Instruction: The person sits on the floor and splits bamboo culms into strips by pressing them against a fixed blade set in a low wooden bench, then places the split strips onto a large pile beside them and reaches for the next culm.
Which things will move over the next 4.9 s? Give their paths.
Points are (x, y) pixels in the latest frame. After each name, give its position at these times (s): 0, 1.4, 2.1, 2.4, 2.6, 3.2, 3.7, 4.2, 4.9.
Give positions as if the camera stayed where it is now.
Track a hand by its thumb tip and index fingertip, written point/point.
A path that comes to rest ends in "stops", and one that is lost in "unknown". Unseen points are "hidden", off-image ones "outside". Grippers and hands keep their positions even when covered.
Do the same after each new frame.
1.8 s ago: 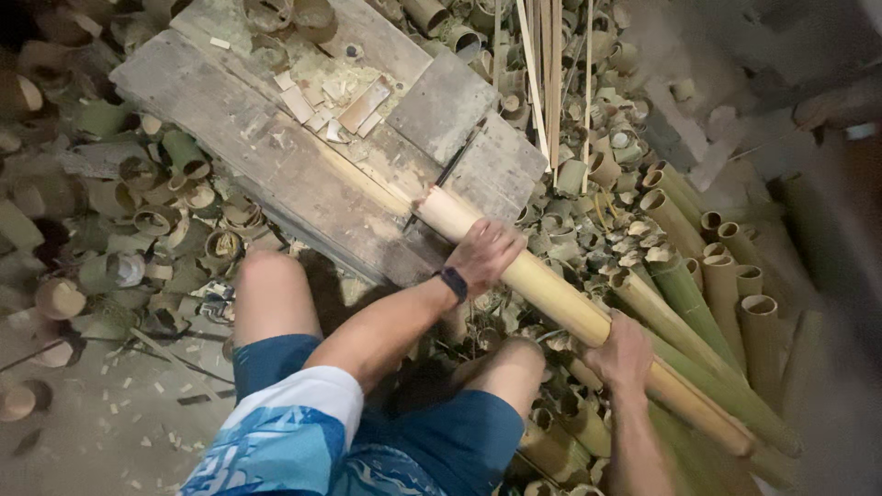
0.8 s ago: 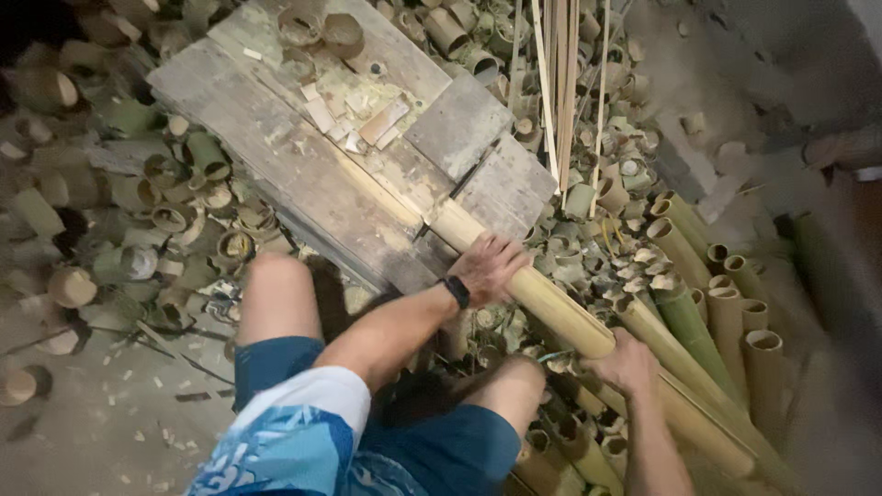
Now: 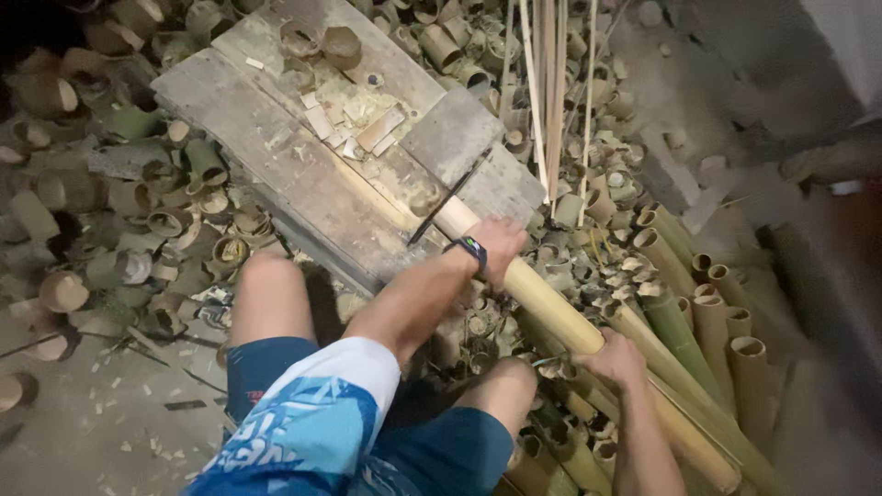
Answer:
yellow bamboo culm: (586, 340) (496, 373) (550, 387) (741, 369) (521, 252) (548, 350) (559, 342) (570, 340) (570, 337)
thin bamboo measuring strip: hidden (504, 368) (552, 382) (553, 369) (553, 361) (555, 341) (563, 331) hidden hidden
left hand: (497, 285)/(517, 245) (351, 280)/(339, 259) (361, 275)/(355, 262) (494, 317)/(495, 258) (540, 309)/(551, 269) (487, 314)/(484, 293) (487, 296)/(504, 264) (492, 276)/(501, 255) (500, 309)/(515, 277)
right hand: (574, 360)/(595, 336) (510, 395)/(518, 372) (570, 383)/(555, 362) (706, 369)/(745, 357) (571, 407)/(571, 341) (549, 376)/(567, 362) (559, 369)/(579, 345) (563, 367)/(585, 327) (570, 367)/(591, 347)

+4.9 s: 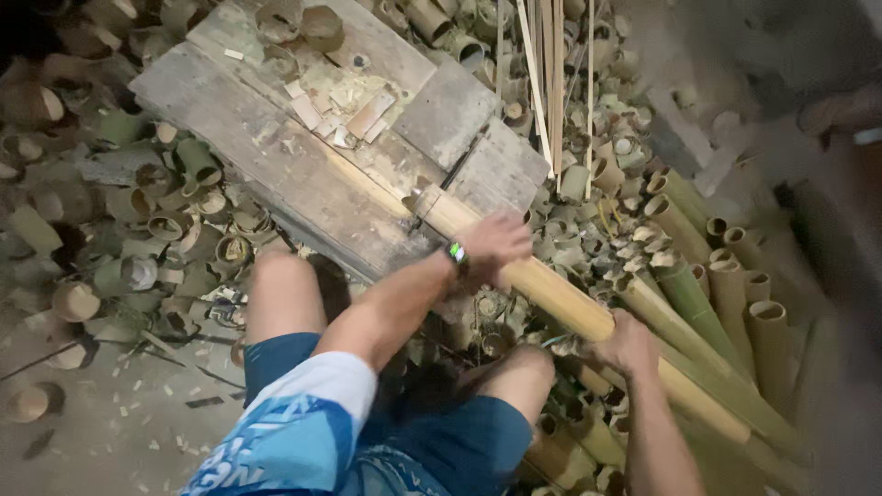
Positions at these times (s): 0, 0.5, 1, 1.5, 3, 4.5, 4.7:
yellow bamboo culm: (582, 313) (602, 321) (469, 176) outside hidden hidden hidden
thin bamboo measuring strip: hidden hidden (504, 167) (500, 226) outside (534, 331) (539, 333)
pale green bamboo culm: hidden hidden hidden hidden (686, 412) (513, 335) (517, 337)
left hand: (508, 289)/(522, 256) (477, 262)/(499, 229) (266, 275)/(229, 240) (114, 241)/(106, 261) (574, 363)/(599, 343) (356, 257)/(367, 255) (367, 249)/(367, 246)
right hand: (583, 344)/(604, 321) (599, 346)/(629, 323) (494, 191)/(515, 148) (554, 280)/(570, 268) outside (546, 347)/(550, 336) (542, 362)/(560, 338)

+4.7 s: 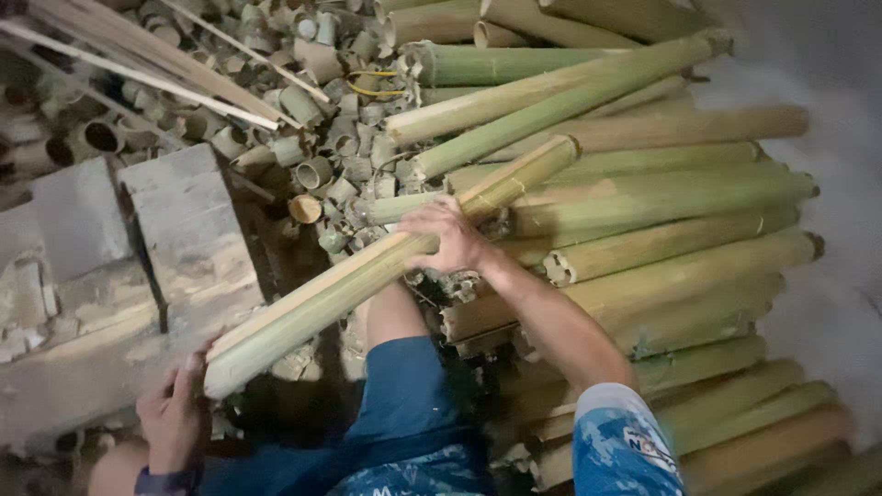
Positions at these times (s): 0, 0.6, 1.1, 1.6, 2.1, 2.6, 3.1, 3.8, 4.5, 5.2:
thin bamboo measuring strip: (393, 242) (372, 220) (383, 197) (377, 185) (384, 171) hidden hidden hidden (340, 272) (442, 145)
pale green bamboo culm: (390, 262) (420, 220) (433, 193) (437, 182) (441, 168) (443, 164) (443, 163) (458, 177) (399, 250) (476, 104)
left hand: (192, 359)/(203, 351) (173, 340)/(157, 317) (317, 266)/(282, 233) (325, 252)/(282, 220) (316, 245)/(285, 206) (319, 237)/(287, 198) (325, 241)/(291, 195) (284, 242)/(198, 225) (183, 350)/(150, 363) (203, 290)/(153, 279)
right hand: (415, 259)/(403, 230) (461, 226)/(436, 191) (419, 219)/(398, 193) (417, 221)/(403, 184) (424, 208)/(424, 163) (418, 205)/(412, 163) (418, 213)/(422, 157) (403, 231)/(406, 180) (412, 246)/(408, 226) (460, 107)/(477, 89)

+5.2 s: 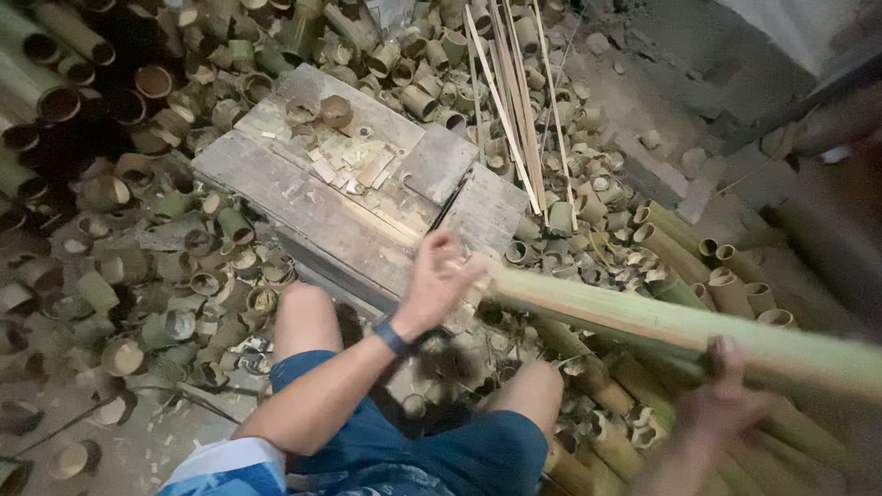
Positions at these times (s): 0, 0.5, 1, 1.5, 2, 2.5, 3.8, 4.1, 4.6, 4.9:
thin bamboo measuring strip: (675, 344) (529, 311) (571, 328) (588, 315) (595, 316) (602, 317) hidden hidden (477, 188) (537, 276)
pale green bamboo culm: (675, 331) (530, 324) (567, 347) (580, 331) (595, 333) (600, 331) (565, 301) (458, 187) (80, 242) hidden
left hand: (483, 270)/(448, 229) (509, 273)/(515, 276) (506, 335)/(501, 296) (501, 313)/(504, 265) (506, 288)/(517, 255) (510, 293)/(524, 256) (355, 322)/(366, 278) (301, 314)/(284, 283) (180, 353)/(188, 351) outside
right hand: (726, 345)/(734, 342) (561, 376)/(574, 335) (586, 386)/(595, 354) (594, 365)/(603, 324) (602, 365)/(616, 321) (603, 356)/(621, 324) (590, 328)/(600, 282) (531, 170)/(519, 124) (519, 208)/(546, 214) (573, 310)/(596, 309)

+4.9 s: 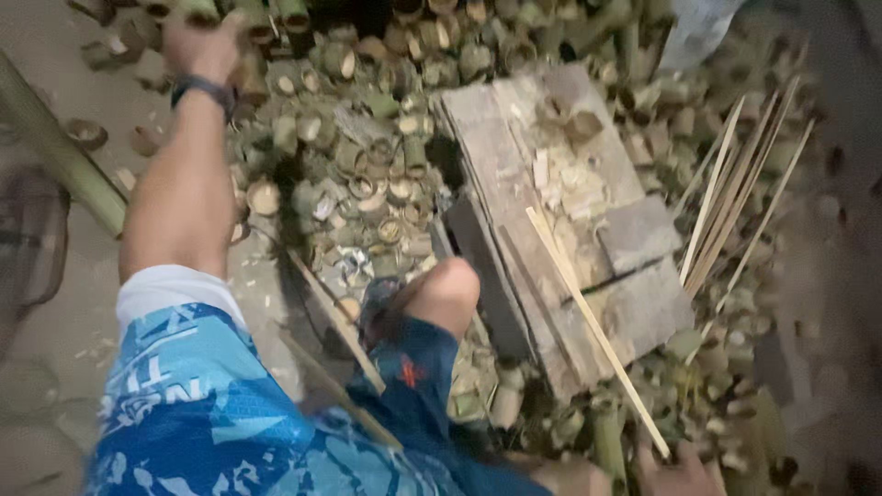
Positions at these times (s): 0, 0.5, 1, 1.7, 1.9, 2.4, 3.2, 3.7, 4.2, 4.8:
thin bamboo measuring strip: (627, 386) outside outside outside outside outside outside outside outside (546, 485)
pair of bamboo strips: (338, 351) (338, 351) (321, 358) (365, 381) (408, 478) (388, 458) stops
left hand: (241, 3)/(227, 19) (311, 329)/(359, 278) (328, 364)/(349, 362) (375, 410)/(373, 400) outside outside outside/(613, 489) outside (515, 351)/(531, 345) (469, 284)/(474, 283)
right hand: (641, 442)/(665, 458) outside outside outside outside outside outside outside outside outside

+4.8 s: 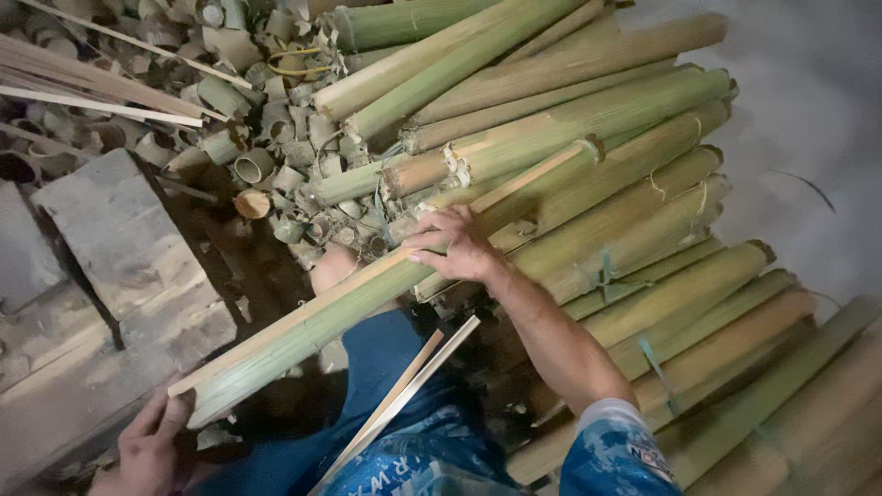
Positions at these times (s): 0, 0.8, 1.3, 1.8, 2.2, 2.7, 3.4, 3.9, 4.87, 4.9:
thin bamboo measuring strip: (389, 260) (386, 222) (336, 168) (314, 156) hidden hidden hidden (309, 229) (385, 190) (392, 166)
green bamboo culm: (393, 280) (402, 235) (368, 173) (359, 162) (367, 152) (366, 149) (370, 144) (346, 231) (421, 174) (433, 151)
left hand: (179, 401)/(187, 384) (180, 324)/(188, 308) (275, 258)/(228, 228) (253, 234)/(227, 214) (279, 235)/(216, 210) (279, 239)/(219, 211) (274, 232)/(222, 186) (190, 326)/(146, 333) (137, 340)/(112, 341) (124, 330)/(105, 326)
right hand: (411, 261)/(406, 247) (466, 229)/(442, 198) (410, 180)/(375, 144) (373, 192)/(337, 155) (387, 175)/(375, 132) (387, 172)/(369, 127) (383, 168)/(371, 127) (394, 220)/(365, 183) (423, 169)/(405, 158) (439, 152)/(419, 138)

